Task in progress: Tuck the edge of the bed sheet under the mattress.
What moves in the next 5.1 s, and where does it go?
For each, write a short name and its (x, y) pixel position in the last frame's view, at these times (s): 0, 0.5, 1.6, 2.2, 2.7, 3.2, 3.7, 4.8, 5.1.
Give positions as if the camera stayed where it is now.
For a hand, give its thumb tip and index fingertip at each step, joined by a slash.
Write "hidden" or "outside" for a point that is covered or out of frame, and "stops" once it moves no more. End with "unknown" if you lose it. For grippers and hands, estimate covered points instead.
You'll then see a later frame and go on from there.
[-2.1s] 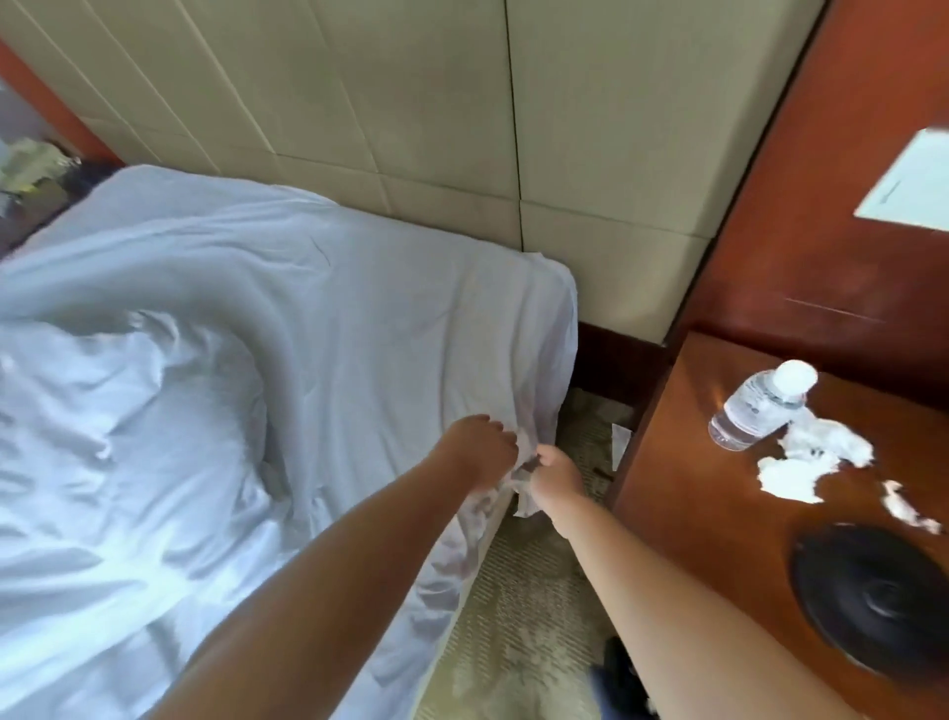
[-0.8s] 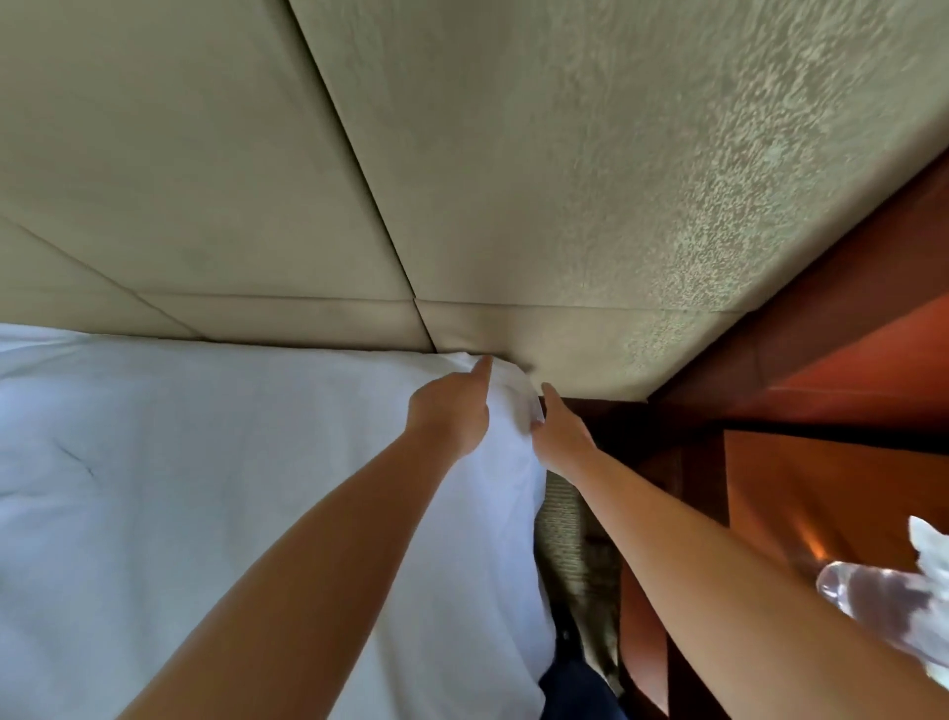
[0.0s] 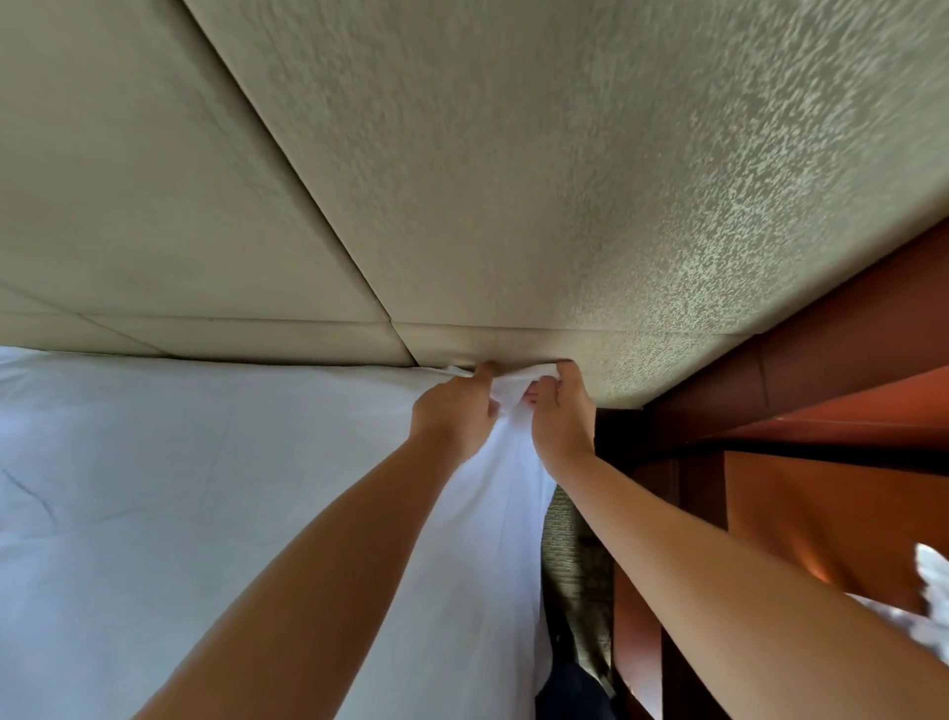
white bed sheet: (222, 482) (241, 483) (205, 500) (176, 502) (152, 504) (126, 507) (152, 493) (58, 550) outside
left hand: (492, 392)/(488, 364) (460, 398)/(463, 369) (396, 405)/(401, 394) (397, 376)/(414, 362) (369, 376)/(372, 361) (298, 379)/(317, 356) (313, 375)/(332, 353) (213, 384)/(233, 351) outside/(36, 479)
right hand: (554, 378)/(539, 373) (523, 376)/(524, 371) (463, 420)/(450, 387) (436, 383)/(437, 389) (399, 380)/(405, 379) (426, 381)/(437, 384) (390, 403)/(382, 395) (303, 372)/(310, 383) (162, 455)/(183, 396)

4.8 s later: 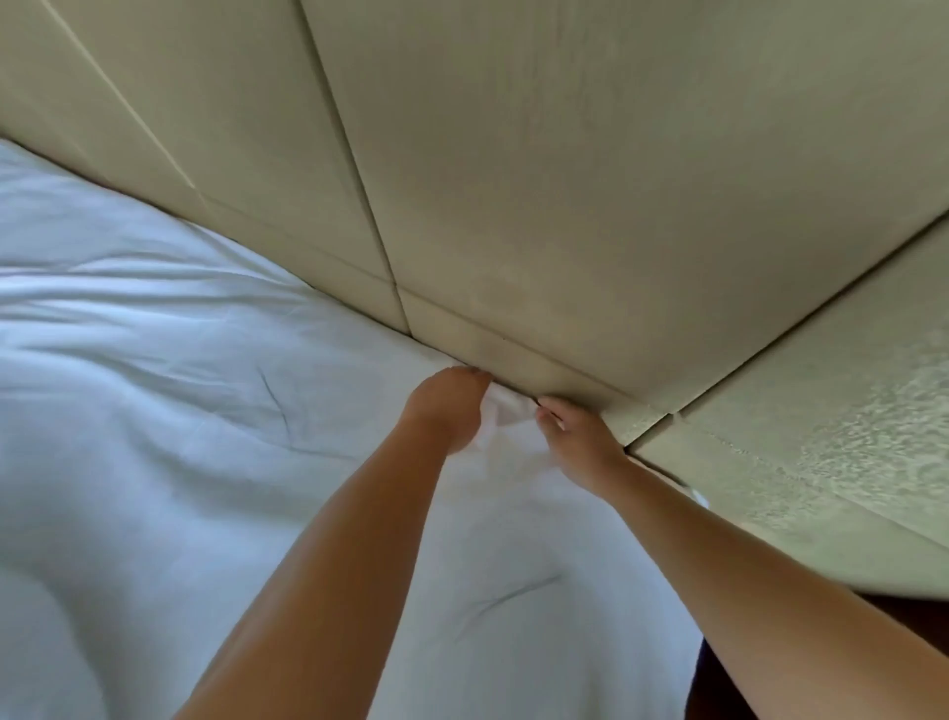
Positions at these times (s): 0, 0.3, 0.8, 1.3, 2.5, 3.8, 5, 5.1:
white bed sheet: (237, 453) (120, 703) stops
left hand: (471, 389)/(486, 364) (345, 478)/(394, 434) unknown
right hand: (538, 410)/(530, 420) (530, 474)/(533, 419) unknown

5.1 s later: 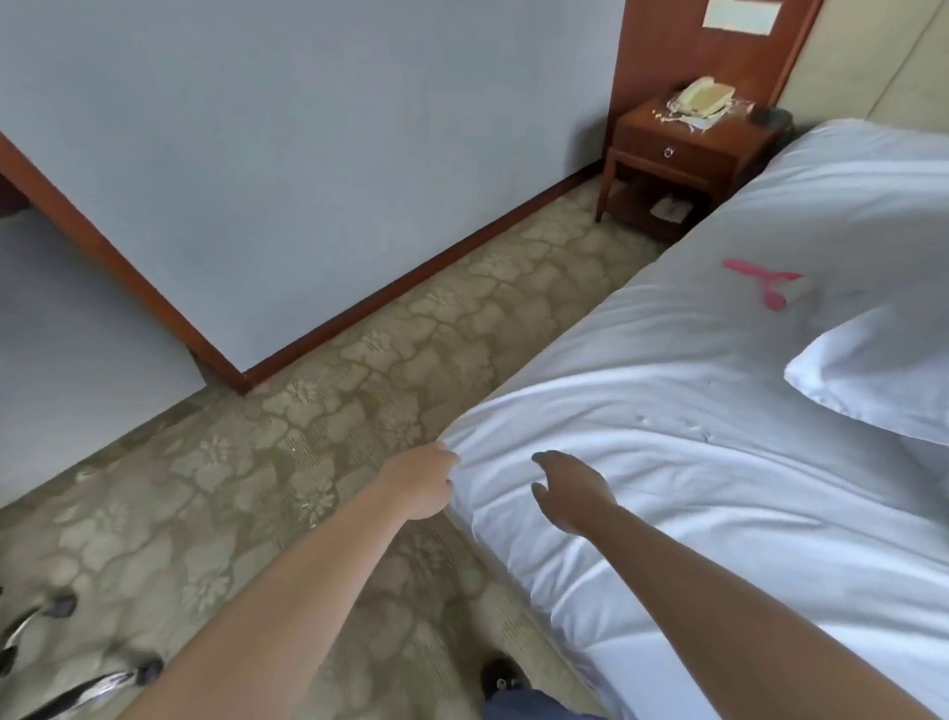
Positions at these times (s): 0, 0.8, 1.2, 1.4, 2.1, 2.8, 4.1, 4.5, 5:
white bed sheet: (741, 438) (741, 438) (741, 438) (741, 438) (741, 438) (741, 438) (603, 378) (611, 376) (599, 352)
left hand: (447, 471)/(451, 463) (408, 303)/(422, 309) (473, 245)/(489, 254) (499, 238)/(512, 250) (530, 255)/(538, 273) (567, 232)/(573, 250) (569, 387)/(569, 374) (577, 377)/(573, 379) (583, 352)/(582, 357)
right hand: (535, 477)/(533, 450) (453, 326)/(470, 320) (504, 274)/(519, 274) (523, 270)/(539, 273) (525, 289)/(539, 299) (554, 261)/(566, 274) (554, 395)/(564, 380) (549, 391)/(555, 393) (556, 377)/(560, 377)

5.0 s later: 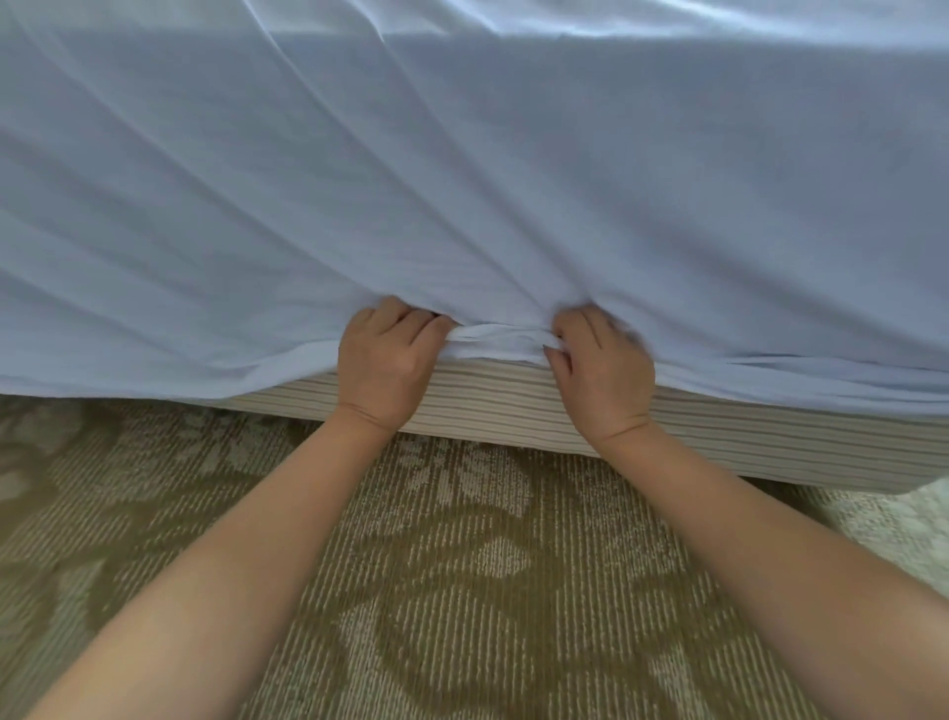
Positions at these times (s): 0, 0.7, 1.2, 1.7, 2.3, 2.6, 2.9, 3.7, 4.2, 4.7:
white bed sheet: (482, 178) (534, 166) (505, 158) (509, 154) (543, 155) (562, 164) (561, 164) (594, 150) (598, 145) (571, 147)
left hand: (426, 315)/(441, 318) (465, 383)/(448, 336) (479, 395)/(448, 340) (506, 402)/(502, 368) (536, 398)/(541, 358) (580, 405)/(586, 367) (573, 399)/(579, 363) (595, 395)/(596, 370) (574, 377)/(575, 362) (555, 299)/(528, 316)
right hand: (555, 340)/(555, 326) (534, 381)/(536, 349) (504, 372)/(520, 327) (583, 388)/(591, 361) (627, 377)/(625, 367) (636, 379)/(650, 360) (682, 388)/(680, 375) (708, 382)/(742, 392) (693, 349)/(725, 360) (625, 316)/(650, 328)

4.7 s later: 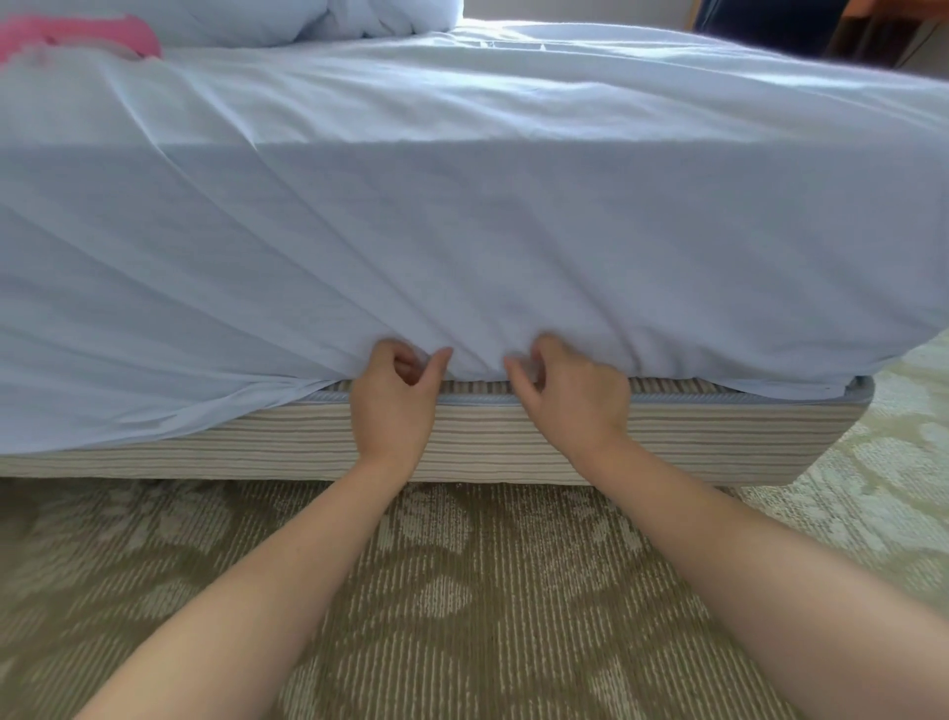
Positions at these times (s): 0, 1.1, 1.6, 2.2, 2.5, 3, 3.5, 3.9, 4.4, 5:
white bed sheet: (474, 208) (353, 206) (325, 216) (289, 221) (262, 224) (193, 225) (143, 225) (70, 196) (71, 194) (52, 205)
left hand: (444, 343)/(423, 360) (288, 410)/(288, 397) (272, 429)/(277, 385) (206, 435)/(225, 397) (214, 423)/(237, 362) (135, 458)/(178, 397) (62, 417)/(89, 388) outside outside/(45, 397) outside
right hand: (508, 352)/(533, 361) (364, 417)/(356, 362) (372, 440)/(362, 396) (298, 434)/(277, 377) (272, 427)/(258, 366) (211, 445)/(190, 379) (179, 422)/(180, 373) (130, 450)/(136, 374) (66, 441)/(78, 364) (51, 419)/(75, 395)

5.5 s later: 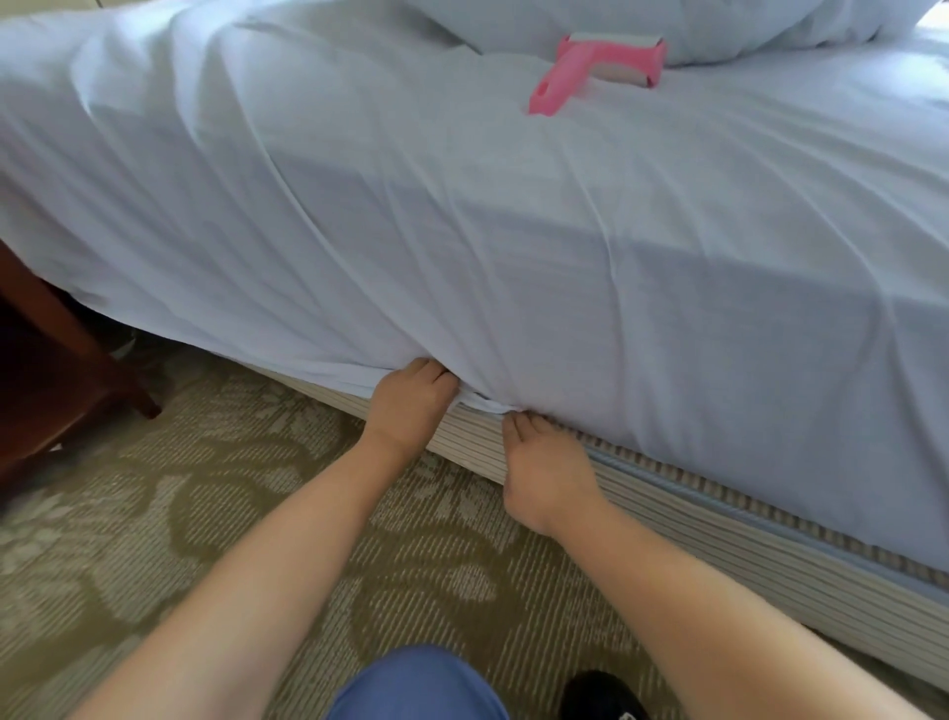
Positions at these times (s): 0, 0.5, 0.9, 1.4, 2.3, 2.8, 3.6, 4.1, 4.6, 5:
white bed sheet: (526, 238) (517, 237) (498, 231) (490, 232) (482, 232) (476, 232) (445, 220) (436, 220) (403, 209) (393, 199)
left hand: (427, 414)/(436, 405) (443, 404)/(434, 403) (438, 389)/(416, 394) (393, 385)/(395, 363) (419, 382)/(404, 369) (407, 379)/(394, 365) (357, 386)/(388, 343) (346, 384)/(387, 342) (282, 402)/(317, 353) (293, 375)/(318, 324)
right hand: (501, 471)/(501, 396) (498, 456)/(483, 392) (476, 447)/(482, 374) (465, 442)/(451, 391) (469, 450)/(457, 432) (436, 420)/(433, 363) (411, 420)/(403, 357) (391, 412)/(403, 354) (374, 420)/(369, 386) (341, 387)/(337, 332)

